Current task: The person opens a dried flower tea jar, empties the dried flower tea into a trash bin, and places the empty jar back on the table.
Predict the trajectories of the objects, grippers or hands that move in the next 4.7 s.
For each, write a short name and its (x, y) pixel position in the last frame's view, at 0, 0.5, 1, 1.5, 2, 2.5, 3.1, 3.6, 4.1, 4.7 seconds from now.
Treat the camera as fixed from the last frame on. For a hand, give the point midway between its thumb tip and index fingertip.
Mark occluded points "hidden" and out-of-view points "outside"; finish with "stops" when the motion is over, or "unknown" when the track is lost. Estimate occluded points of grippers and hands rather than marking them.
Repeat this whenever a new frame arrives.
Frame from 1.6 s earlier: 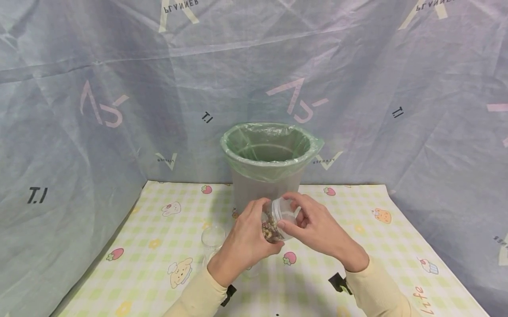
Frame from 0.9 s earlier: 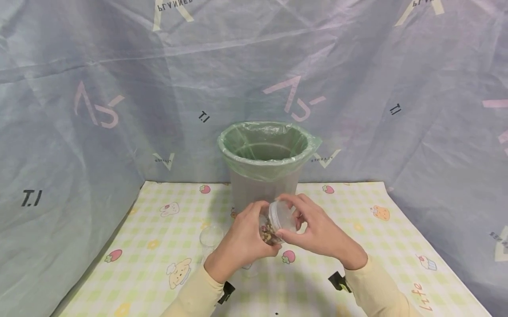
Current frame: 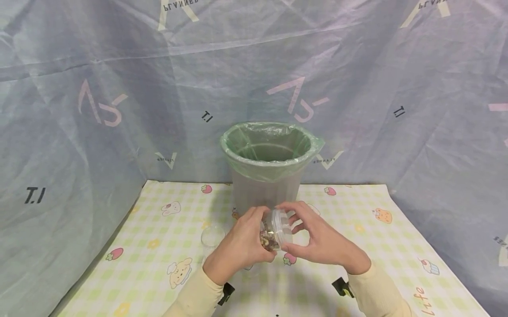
right hand: (280, 228) (282, 235) (283, 237) (281, 224) (281, 212) (280, 218) (280, 221) (281, 225) (282, 230) (285, 234)

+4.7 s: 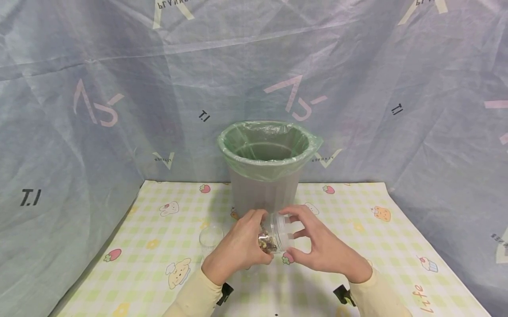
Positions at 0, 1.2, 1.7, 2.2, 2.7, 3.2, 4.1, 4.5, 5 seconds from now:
wide clear plastic jar: (270, 233) (267, 225) (266, 223) (266, 224) (266, 225) (266, 225) (266, 225) (265, 224) (261, 221)
translucent round jar lid: (286, 232) (312, 241) (315, 256) (319, 266) (321, 269) (323, 270) (323, 270) (324, 271) (327, 273)
dried flower tea: (266, 242) (262, 234) (260, 233) (261, 233) (261, 234) (262, 234) (262, 234) (261, 233) (256, 231)
left hand: (271, 236) (266, 228) (264, 227) (265, 227) (266, 228) (266, 228) (266, 228) (265, 226) (262, 224)
right hand: (283, 233) (310, 239) (313, 255) (318, 262) (320, 268) (319, 272) (319, 273) (318, 273) (316, 259)

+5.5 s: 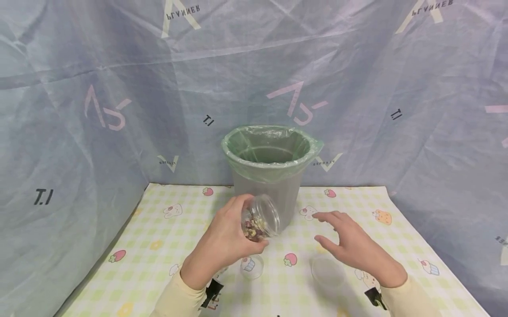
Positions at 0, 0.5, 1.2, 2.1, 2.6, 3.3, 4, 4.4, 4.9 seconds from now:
wide clear plastic jar: (260, 218) (249, 211) (238, 200) (235, 197) (234, 189) (239, 157) (231, 120) (231, 104) (239, 101)
dried flower tea: (255, 230) (246, 220) (236, 210) (233, 206) (232, 198) (237, 169) (229, 131) (230, 114) (237, 111)
left hand: (260, 221) (250, 213) (240, 202) (236, 199) (235, 189) (240, 161) (231, 127) (231, 111) (238, 106)
right hand: (316, 228) (315, 200) (306, 158) (296, 167) stops

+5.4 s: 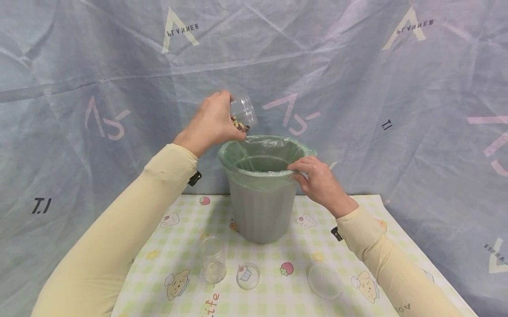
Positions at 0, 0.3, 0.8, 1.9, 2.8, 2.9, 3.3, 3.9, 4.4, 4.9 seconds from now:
wide clear plastic jar: (239, 114) (241, 115) (244, 118) (242, 129) (245, 131) (245, 131) (248, 132) (249, 134) stops
dried flower tea: (239, 125) (241, 127) (243, 128) (238, 140) (240, 144) (241, 144) (241, 145) (244, 148) (245, 149) hidden
left hand: (240, 118) (241, 120) (243, 124) (239, 129) (244, 132) (245, 132) (249, 134) (251, 136) stops

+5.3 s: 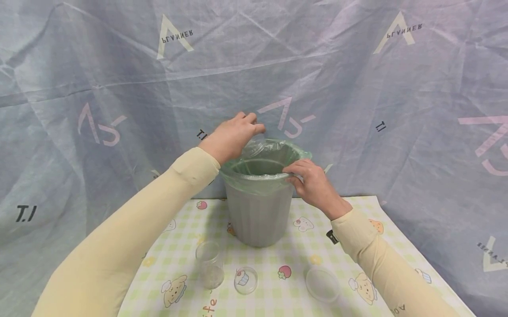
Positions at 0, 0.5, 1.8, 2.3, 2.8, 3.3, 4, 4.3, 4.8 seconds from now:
wide clear plastic jar: (249, 142) (251, 144) (242, 136) (244, 126) (244, 127) (246, 130) (240, 142) (243, 155) (252, 179)
left hand: (252, 139) (255, 139) (239, 131) (241, 128) (243, 129) (246, 130) (240, 136) (244, 150) (255, 179)

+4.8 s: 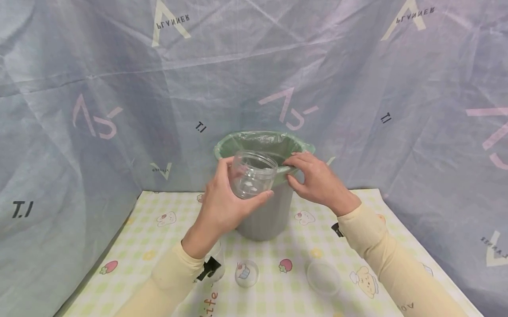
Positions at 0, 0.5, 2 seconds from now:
wide clear plastic jar: (253, 175) (259, 201) (285, 258)
left hand: (256, 175) (261, 203) (285, 258)
right hand: (287, 172) (287, 171) (311, 177)

